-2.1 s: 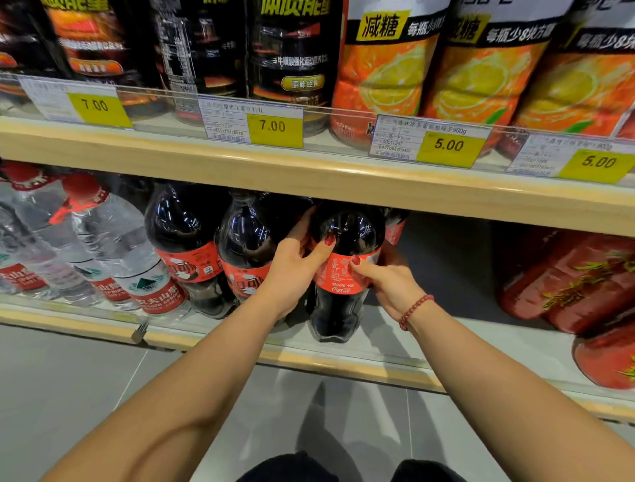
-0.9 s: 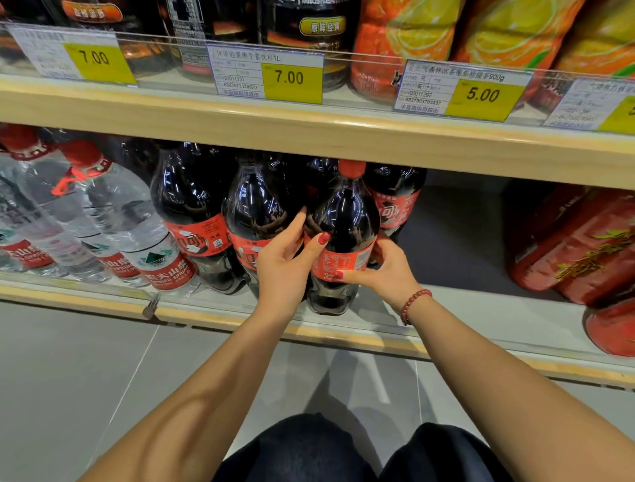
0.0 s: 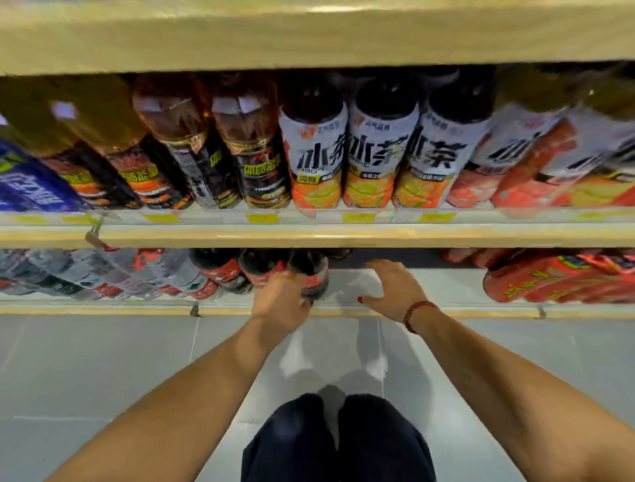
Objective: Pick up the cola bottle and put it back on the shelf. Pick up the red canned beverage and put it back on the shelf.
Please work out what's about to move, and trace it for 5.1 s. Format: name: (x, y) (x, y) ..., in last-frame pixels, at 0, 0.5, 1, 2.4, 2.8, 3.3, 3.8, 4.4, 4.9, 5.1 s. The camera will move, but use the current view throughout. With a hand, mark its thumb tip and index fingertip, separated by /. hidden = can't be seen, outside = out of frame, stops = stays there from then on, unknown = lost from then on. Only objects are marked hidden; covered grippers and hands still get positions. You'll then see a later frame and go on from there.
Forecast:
left hand: (308, 296)/(304, 282) (529, 317)/(558, 251) unknown
right hand: (358, 297)/(366, 262) (625, 353)/outside unknown

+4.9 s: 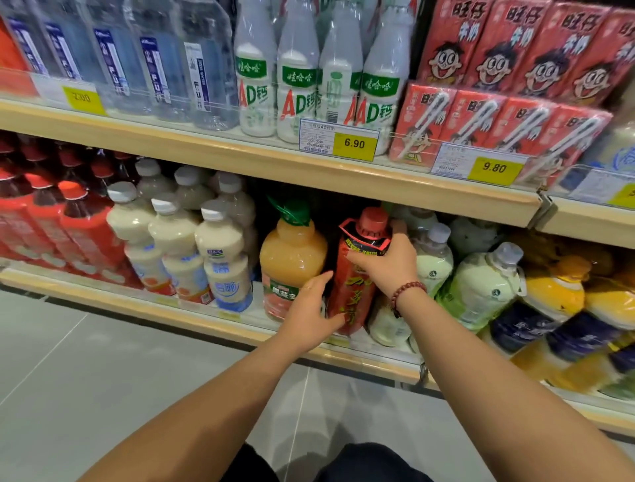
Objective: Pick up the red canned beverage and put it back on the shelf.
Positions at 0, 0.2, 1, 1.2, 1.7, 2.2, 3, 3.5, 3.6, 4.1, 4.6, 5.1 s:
red herbal tea bottle with yellow characters: (356, 273) (354, 280) (333, 280) (308, 286) (212, 239) hidden hidden hidden hidden hidden hidden outside
left hand: (345, 314)/(329, 268) (343, 312)/(327, 267) (334, 325)/(317, 272) (308, 314)/(302, 279) (218, 258)/(216, 237) unknown
right hand: (345, 251)/(366, 245) (338, 273)/(368, 250) (318, 249)/(344, 207) (293, 240)/(308, 205) (165, 129)/(190, 130) unknown

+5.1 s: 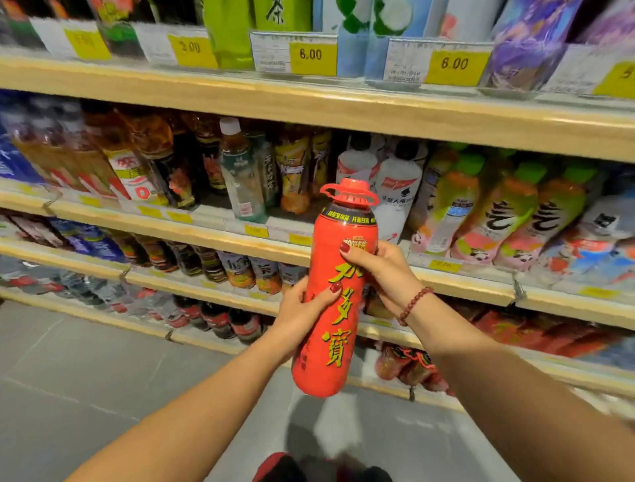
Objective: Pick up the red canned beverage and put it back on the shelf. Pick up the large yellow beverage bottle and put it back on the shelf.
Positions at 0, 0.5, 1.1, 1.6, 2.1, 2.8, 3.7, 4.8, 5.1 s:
red herbal tea bottle with yellow characters: (335, 290) (347, 325) (351, 372) (351, 373) (354, 354) (364, 348) stops
left hand: (342, 291)/(339, 279) (348, 332)/(353, 319) (350, 381)/(354, 365) (347, 381)/(351, 367) (352, 358)/(357, 344) (359, 358)/(363, 348) (358, 351)/(360, 343) (414, 389)/(421, 384) (522, 439)/(543, 429)
right hand: (339, 252)/(336, 241) (350, 304)/(358, 295) (352, 368)/(358, 358) (349, 369)/(356, 360) (353, 348)/(364, 340) (362, 352)/(371, 343) (367, 358)/(375, 348) (452, 429)/(481, 412) outside

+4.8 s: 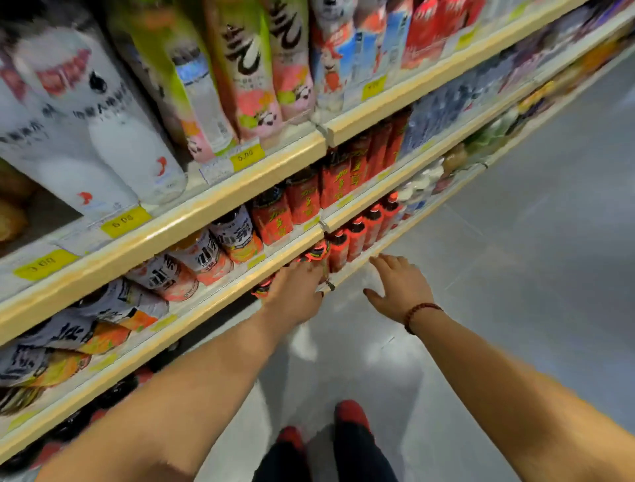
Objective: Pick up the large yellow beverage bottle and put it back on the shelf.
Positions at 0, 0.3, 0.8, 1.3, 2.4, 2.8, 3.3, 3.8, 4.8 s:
left hand: (317, 288)/(320, 278) (403, 247)/(408, 226) (568, 189)/(567, 167) (610, 137)/(604, 123) (595, 93)/(576, 78) (554, 100)/(532, 90) (523, 135)/(501, 129) (466, 170)/(449, 163) (465, 178)/(449, 171)
right hand: (363, 287)/(370, 254) (464, 269)/(479, 231) outside outside outside/(628, 49) (582, 80)/(560, 70) (534, 120)/(512, 112) (465, 156)/(456, 139) (464, 168)/(459, 153)

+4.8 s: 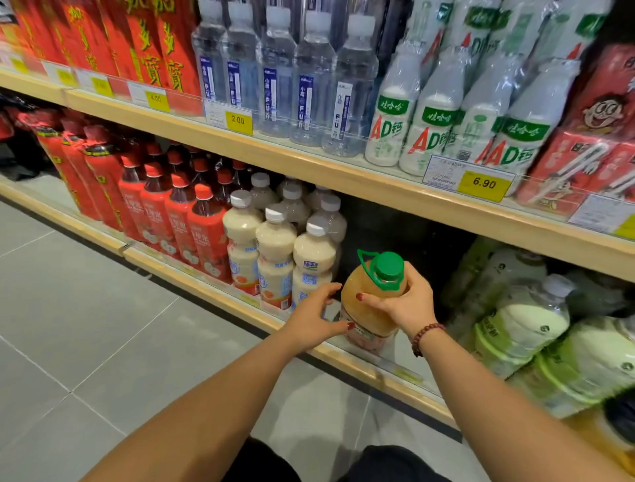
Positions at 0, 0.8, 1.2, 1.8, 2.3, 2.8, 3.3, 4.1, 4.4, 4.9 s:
large yellow juice bottle with green cap: (371, 303) (330, 312) (272, 305) outside hidden hidden hidden hidden hidden hidden
left hand: (350, 324)/(342, 284) (311, 335)/(316, 293) (252, 277)/(263, 276) unknown
right hand: (355, 296)/(379, 267) (325, 279)/(335, 248) (253, 248)/(267, 224) unknown

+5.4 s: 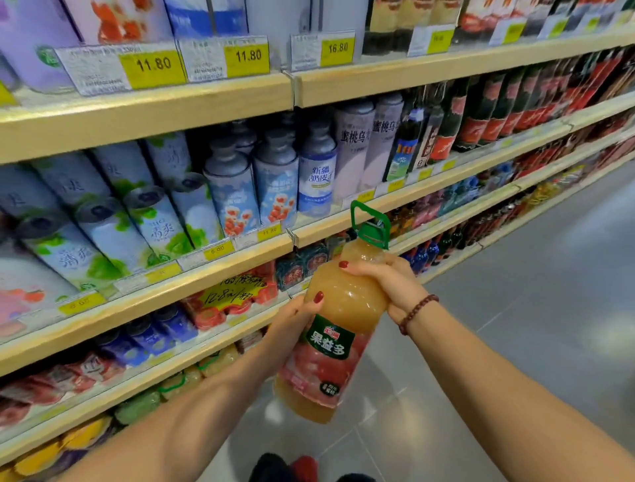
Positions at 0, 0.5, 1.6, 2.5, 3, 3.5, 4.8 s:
large yellow juice bottle with green cap: (333, 323) (310, 320) (273, 381) (261, 360) (258, 352) (257, 349) (253, 347)
left hand: (308, 304)/(315, 310) (295, 300)/(299, 301) (269, 383)/(261, 372) (270, 371)/(248, 361) (269, 364)/(243, 358) (268, 365)/(249, 363) (259, 362)/(240, 362)
right hand: (339, 268)/(348, 258) (297, 275)/(292, 265) (266, 373)/(258, 354) (251, 361)/(247, 345) (251, 355)/(248, 336) (245, 348)/(248, 329) (242, 346)/(244, 323)

